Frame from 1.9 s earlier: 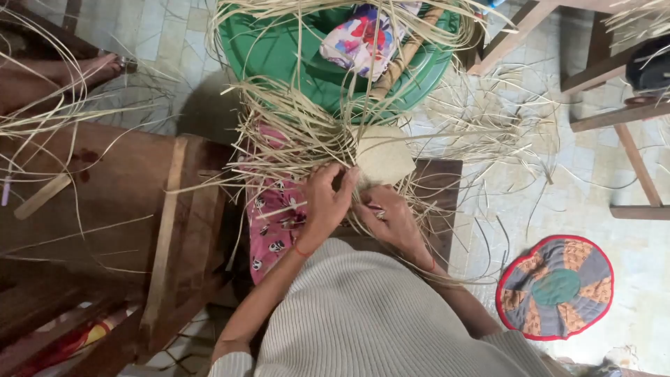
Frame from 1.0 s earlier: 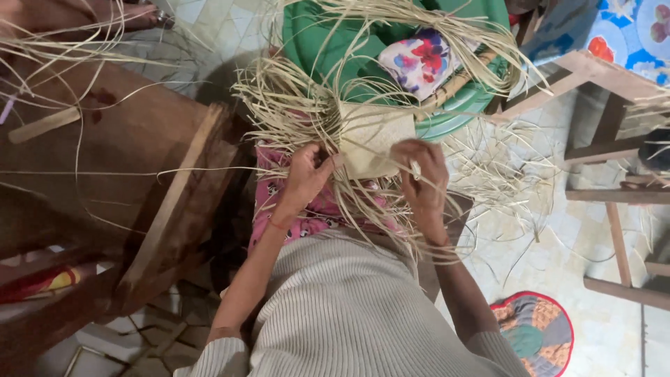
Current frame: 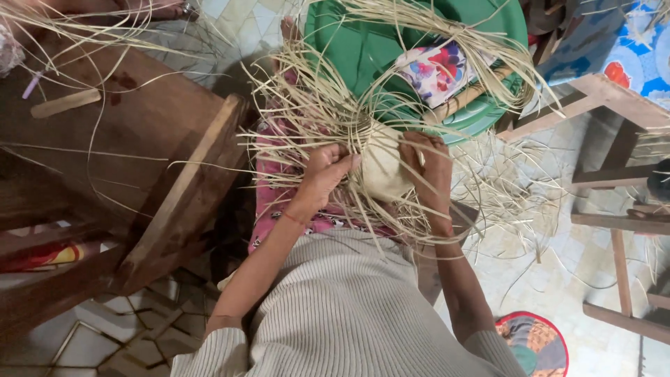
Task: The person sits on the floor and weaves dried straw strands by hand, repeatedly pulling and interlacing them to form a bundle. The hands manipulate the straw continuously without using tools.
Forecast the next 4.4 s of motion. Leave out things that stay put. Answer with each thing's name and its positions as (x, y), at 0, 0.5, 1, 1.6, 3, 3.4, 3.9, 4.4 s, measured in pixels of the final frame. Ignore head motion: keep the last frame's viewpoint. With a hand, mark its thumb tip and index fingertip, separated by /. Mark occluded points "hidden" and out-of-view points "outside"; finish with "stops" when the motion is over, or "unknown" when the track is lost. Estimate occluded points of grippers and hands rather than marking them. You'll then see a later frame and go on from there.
partly woven straw basket with loose strands: (373, 157) (369, 147) (365, 149) (359, 141) (362, 150) (355, 146) (358, 145) (367, 149)
left hand: (362, 157)/(358, 158) (370, 160)/(362, 154) (358, 157)/(354, 149) (355, 160)/(355, 158) (343, 162)/(339, 170) (344, 171)/(350, 164) (350, 178)/(356, 166) (360, 168)/(362, 173)
right hand: (403, 142)/(402, 136) (373, 159)/(366, 151) (364, 158)/(359, 145) (362, 162)/(355, 149) (383, 175)/(378, 171) (351, 159)/(346, 157) (353, 170)/(354, 166) (359, 175)/(362, 173)

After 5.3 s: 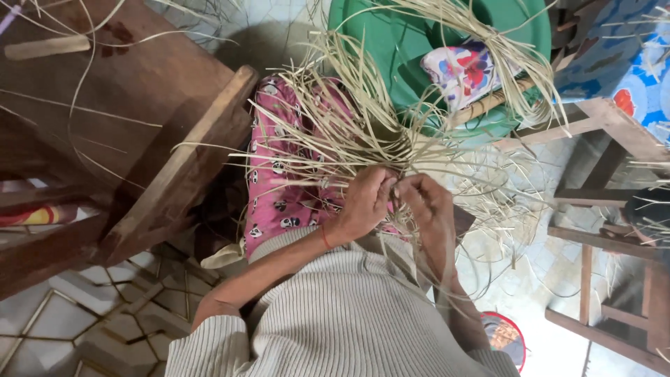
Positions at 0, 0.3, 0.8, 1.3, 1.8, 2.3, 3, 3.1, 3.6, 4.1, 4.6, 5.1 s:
partly woven straw basket with loose strands: (406, 162) (411, 166) (405, 163) (415, 163) (422, 165) (413, 159) (413, 161) (417, 162) (414, 164) (414, 161) (405, 151) (406, 154)
left hand: (394, 180)/(392, 184) (394, 198)/(392, 195) (395, 187)/(399, 180) (398, 178)/(397, 179) (402, 190)/(399, 187) (396, 187)/(392, 186) (398, 187)/(401, 185) (400, 185)/(401, 190) (401, 178)/(397, 182) (403, 177)/(401, 167) (390, 166)/(394, 158) (398, 156)/(387, 159)
right hand: (399, 181)/(395, 190) (416, 173)/(411, 180) (400, 185)/(400, 181) (411, 211)/(409, 216) (418, 180)/(409, 189) (427, 180)/(427, 176) (419, 166)/(421, 167) (423, 176)/(425, 178) (494, 228)/(487, 229) (416, 174)/(416, 169) (403, 163)/(398, 148) (422, 197)/(425, 193)

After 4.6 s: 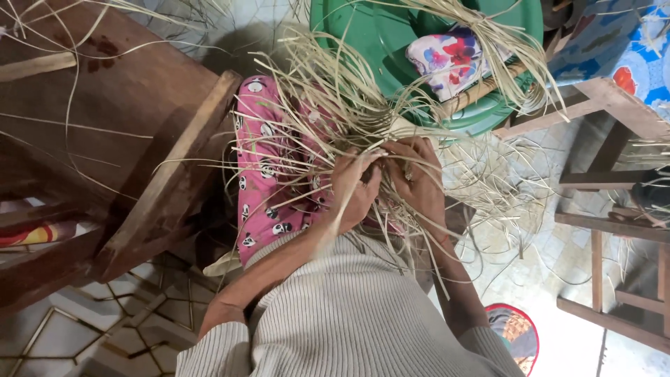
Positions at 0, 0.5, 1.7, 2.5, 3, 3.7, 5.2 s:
partly woven straw basket with loose strands: (392, 147) (395, 149) (397, 159) (399, 151) (402, 154) (401, 157) (411, 160)
left hand: (378, 163)/(381, 154) (387, 151)/(376, 156) (374, 161)/(375, 166) (385, 156)/(387, 154) (386, 171)/(387, 170) (395, 183)/(390, 175) (404, 180)/(404, 174)
right hand: (389, 159)/(383, 144) (413, 193)/(416, 189) (449, 200)/(453, 216) (399, 168)/(402, 169) (393, 185)/(392, 179) (410, 165)/(404, 168) (418, 173)/(412, 177)

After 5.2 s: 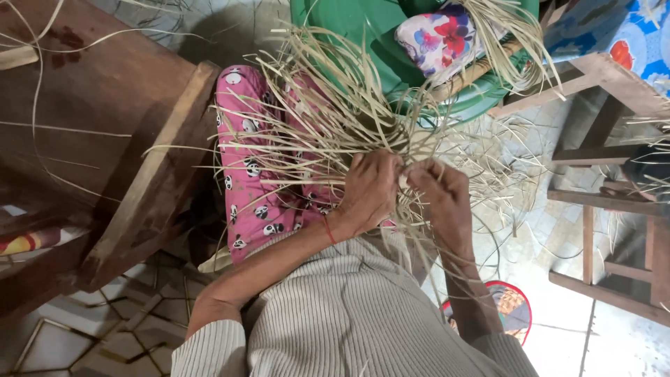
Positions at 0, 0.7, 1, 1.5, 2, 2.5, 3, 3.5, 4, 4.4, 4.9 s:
left hand: (397, 175)/(396, 169) (389, 171)/(388, 175) (394, 162)/(392, 172) (394, 158)/(392, 155) (394, 161)/(406, 156) (403, 153)/(393, 161) (392, 161)/(387, 167) (388, 169)/(391, 161) (391, 151)/(390, 150) (398, 159)/(393, 165) (403, 165)/(403, 169)
right hand: (412, 170)/(405, 174) (402, 165)/(406, 171) (400, 175)/(400, 177) (623, 285)/(599, 293) (402, 168)/(403, 156) (432, 204)/(417, 201) (466, 219)/(466, 216) (404, 165)/(401, 157) (405, 169)/(407, 165) (431, 176)/(421, 178) (418, 170)/(410, 177)

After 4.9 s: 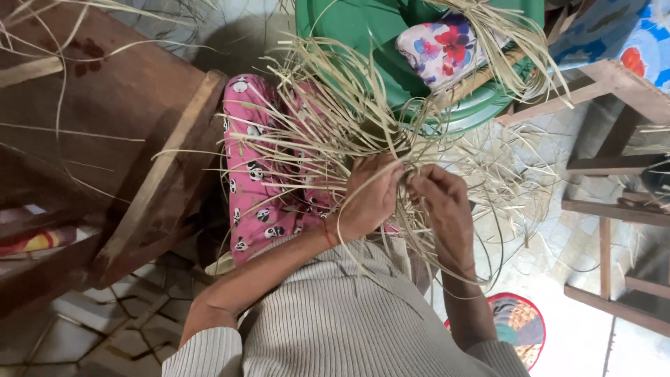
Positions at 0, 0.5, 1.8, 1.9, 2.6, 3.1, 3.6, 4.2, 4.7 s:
partly woven straw basket with loose strands: (400, 157) (406, 153) (413, 162) (414, 159) (410, 161) stops
right hand: (411, 176)/(404, 184) (412, 171)/(418, 169) (429, 177)/(430, 180) (409, 183)/(412, 188) (423, 159)/(423, 150) (421, 158)/(417, 151) (412, 156)/(413, 155) (426, 182)/(422, 181) (532, 189)/(506, 200)

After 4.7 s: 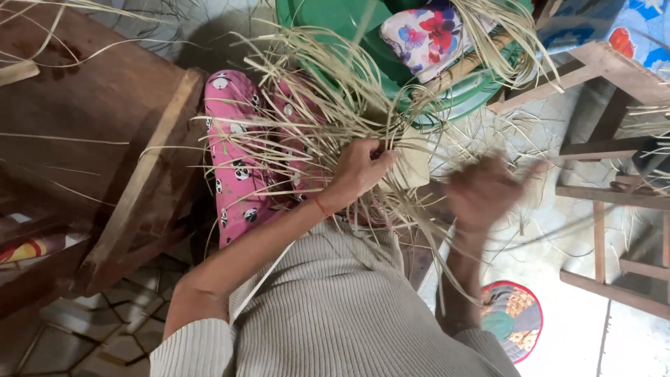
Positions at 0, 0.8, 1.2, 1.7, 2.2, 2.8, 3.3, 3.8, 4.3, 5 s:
partly woven straw basket with loose strands: (396, 153) (394, 148) (396, 146) (396, 153) (393, 153) (379, 137) (330, 109) (296, 126) (289, 131) (300, 130)
left hand: (394, 155)/(387, 167) (392, 147)/(399, 149) (393, 135)/(389, 136) (392, 137)/(375, 148) (372, 146)/(366, 160) (375, 131)/(377, 134) (303, 132)/(309, 126) (281, 166)/(289, 150) (275, 167)/(279, 155) (294, 154)/(298, 157)
right hand: (524, 173)/(498, 187) (399, 147)/(399, 137) (403, 166)/(403, 162) (430, 150)/(431, 145) (399, 173)/(412, 153) (381, 162)/(401, 132) (331, 159)/(337, 136) (278, 165)/(272, 158) (278, 156)/(276, 154) (305, 163)/(301, 158)

